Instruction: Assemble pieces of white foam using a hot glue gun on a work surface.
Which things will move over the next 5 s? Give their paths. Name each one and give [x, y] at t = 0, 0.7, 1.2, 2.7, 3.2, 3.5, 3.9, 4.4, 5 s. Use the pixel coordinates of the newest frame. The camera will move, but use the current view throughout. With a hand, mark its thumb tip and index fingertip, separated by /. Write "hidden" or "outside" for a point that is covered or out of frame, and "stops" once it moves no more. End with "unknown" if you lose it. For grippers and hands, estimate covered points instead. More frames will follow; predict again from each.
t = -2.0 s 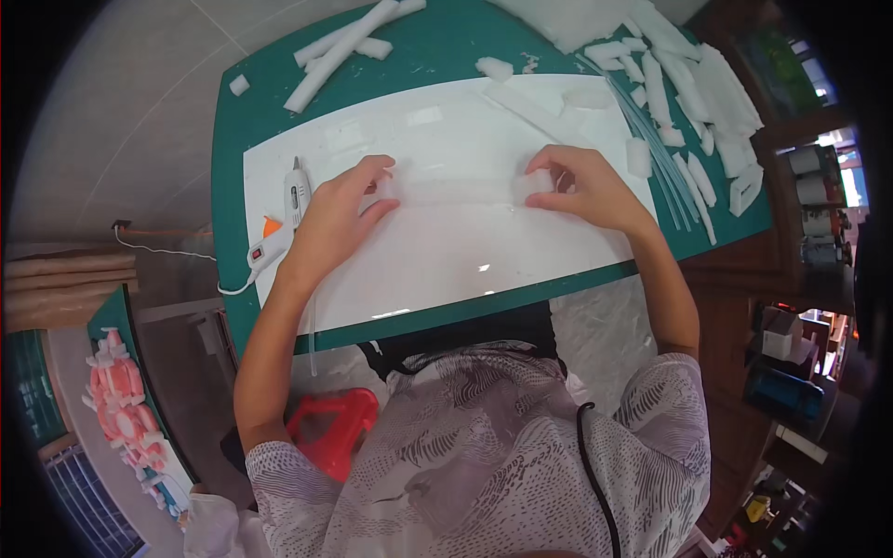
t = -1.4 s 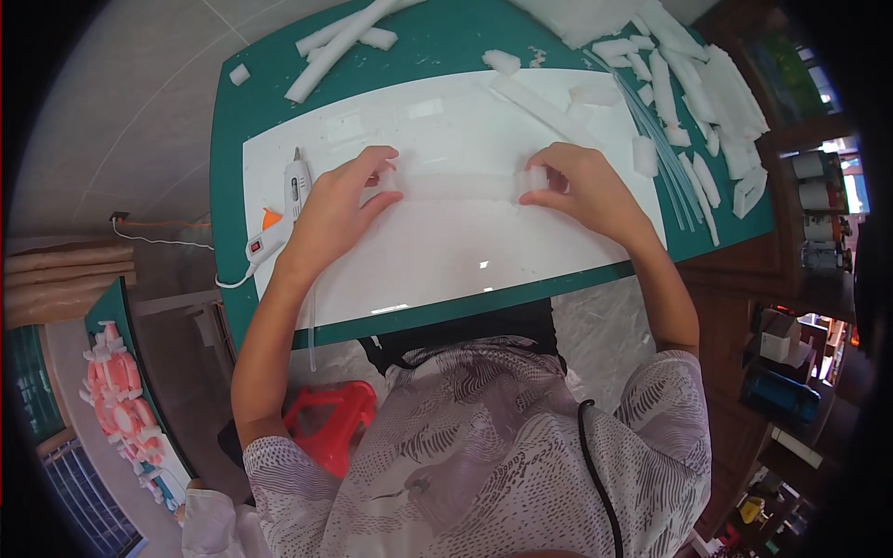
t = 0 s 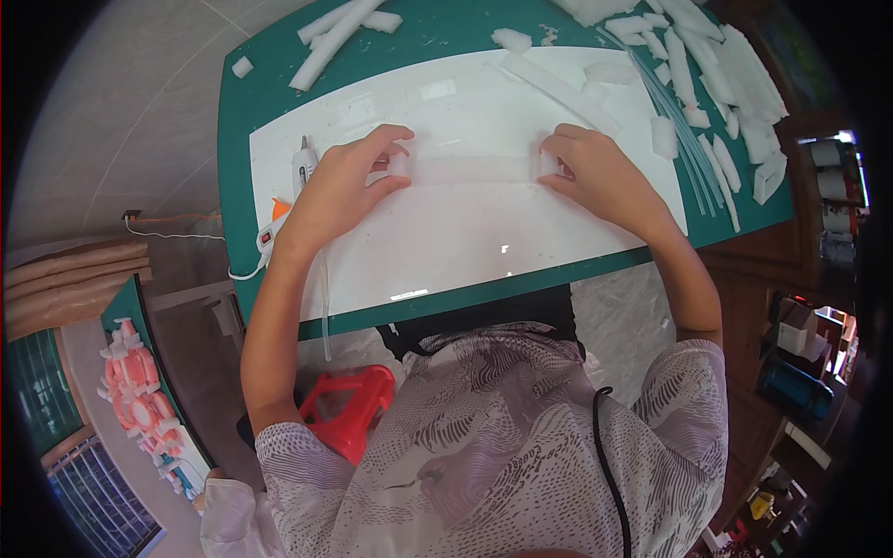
white hot glue gun: [303, 179] [303, 179] [303, 179] [303, 179] [303, 179] [303, 179] [303, 179] [303, 179] [299, 208]
left hand: [405, 184]/[408, 140] [406, 183]/[406, 143] [408, 183]/[406, 143] [401, 191]/[404, 144] [397, 188]/[400, 143] [394, 198]/[395, 151] [397, 194]/[399, 144] [292, 227]/[286, 174] [284, 237]/[281, 189]
right hand: [550, 182]/[552, 161] [549, 180]/[550, 159] [549, 181]/[550, 158] [550, 183]/[538, 129] [551, 181]/[549, 148] [546, 187]/[544, 157] [542, 185]/[539, 152] [583, 128]/[587, 97] [601, 135]/[602, 100]

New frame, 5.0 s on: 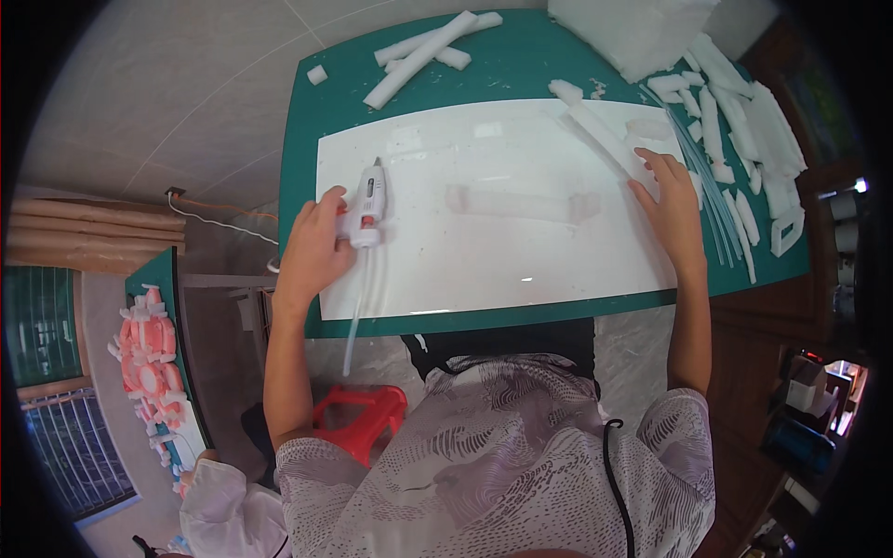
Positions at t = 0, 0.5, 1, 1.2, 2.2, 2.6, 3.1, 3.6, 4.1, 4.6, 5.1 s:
white hot glue gun: [368, 211] [380, 221] [380, 211] [380, 210] [384, 207] [363, 208] [478, 220] [540, 192] [538, 185] [534, 198] [508, 210]
long white foam strip: [611, 145] [610, 149] [606, 154] [605, 155] [603, 157] [602, 159] [601, 160] [600, 165] stops
left hand: [338, 239]/[344, 194] [377, 246]/[358, 208] [380, 234]/[356, 209] [381, 234]/[357, 211] [382, 231]/[359, 206] [369, 228]/[347, 205] [457, 243]/[439, 196] [520, 218]/[500, 179] [522, 211]/[502, 170] [518, 224]/[501, 185] [491, 239]/[479, 199]

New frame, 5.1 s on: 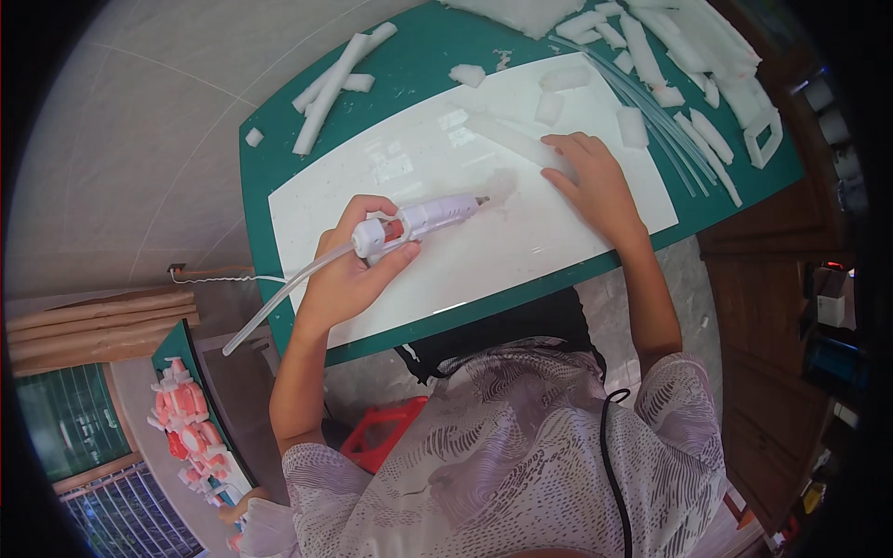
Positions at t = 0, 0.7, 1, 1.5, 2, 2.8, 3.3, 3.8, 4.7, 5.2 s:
white hot glue gun: [412, 220] [333, 300] [321, 258] [305, 244] stops
long white foam strip: [519, 142] [467, 151] [432, 188] [423, 197] [427, 199] [438, 195] stops
left hand: [413, 249]/[393, 215] [335, 321]/[317, 290] [313, 299]/[303, 268] [363, 240]/[352, 202] [381, 232]/[372, 199] [373, 228]/[365, 199] [371, 229]/[363, 201] unknown
right hand: [552, 174]/[549, 145] [527, 172]/[514, 143] [488, 195]/[469, 174] unknown

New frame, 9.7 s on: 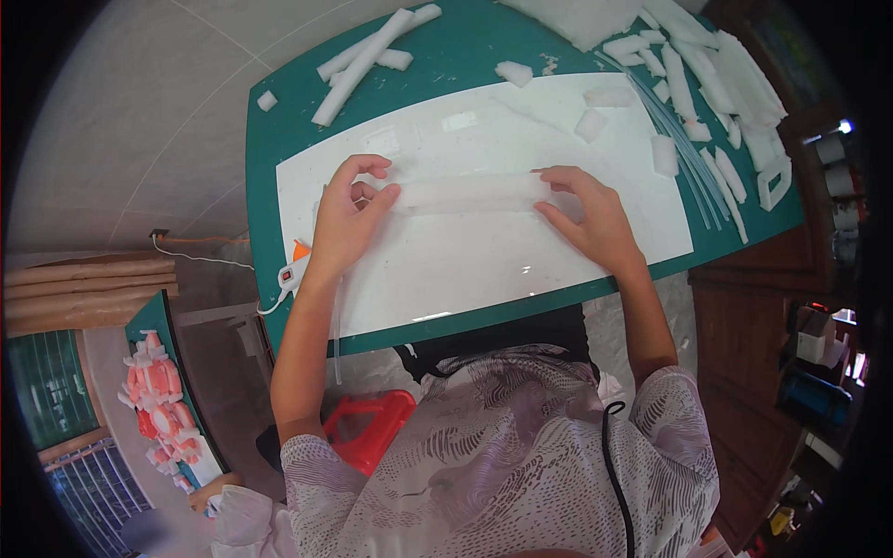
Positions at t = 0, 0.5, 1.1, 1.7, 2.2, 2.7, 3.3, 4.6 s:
left hand: [396, 192]/[389, 168] [367, 190]/[369, 177] [355, 245]/[374, 240] [399, 257]/[417, 249] [411, 260]/[423, 245] [409, 256]/[427, 245] [398, 253]/[415, 234] [408, 268]/[430, 256]
right hand: [544, 207]/[545, 180] [543, 211]/[543, 158] [523, 232]/[522, 203] [444, 249]/[439, 242] [443, 251]/[444, 244] [442, 249]/[448, 241] [442, 250]/[445, 242] [444, 261]/[448, 251]

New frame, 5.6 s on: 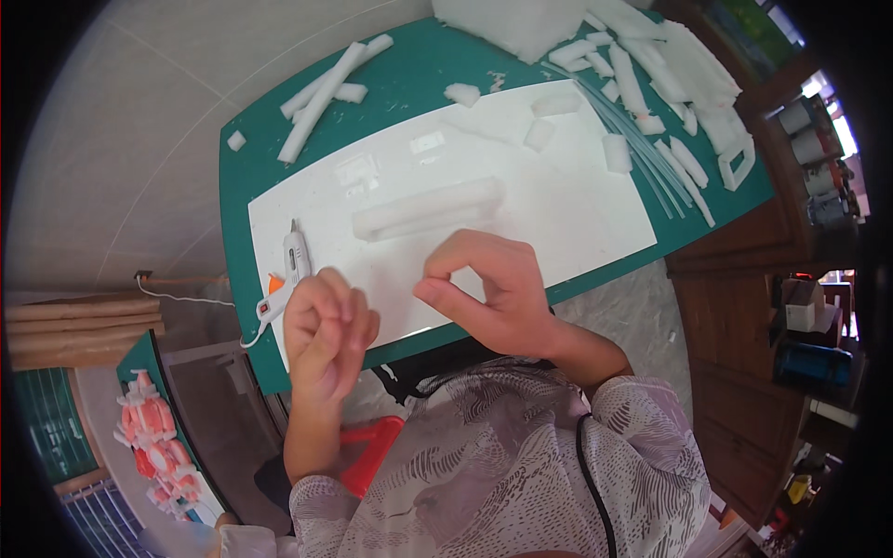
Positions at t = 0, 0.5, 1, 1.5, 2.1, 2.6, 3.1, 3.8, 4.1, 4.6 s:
white foam strip with end blocks: [430, 222] [430, 222] [430, 222] [432, 237] [478, 214] [600, 169] [542, 232] [527, 250] [502, 263] [494, 268]
long white foam strip: [427, 204] [427, 204] [427, 204] [424, 193] [488, 176] [616, 120] [538, 178] [521, 194] [503, 208] [500, 212]
left hand: [323, 327]/[331, 316] [310, 328]/[304, 314] [376, 246]/[358, 181] [362, 244]/[347, 204] [347, 249]/[322, 204] [321, 287]/[299, 241] [468, 273]/[425, 171] [449, 274]/[420, 183] [428, 285]/[393, 197] [421, 294]/[388, 203]
right hand: [426, 292]/[432, 285] [534, 252]/[529, 242] [498, 212]/[491, 158] [496, 246]/[489, 172] [536, 239]/[545, 174] [664, 198]/[676, 152] [613, 248]/[614, 175] [594, 269]/[596, 187] [575, 277]/[577, 198] [570, 286]/[574, 206]

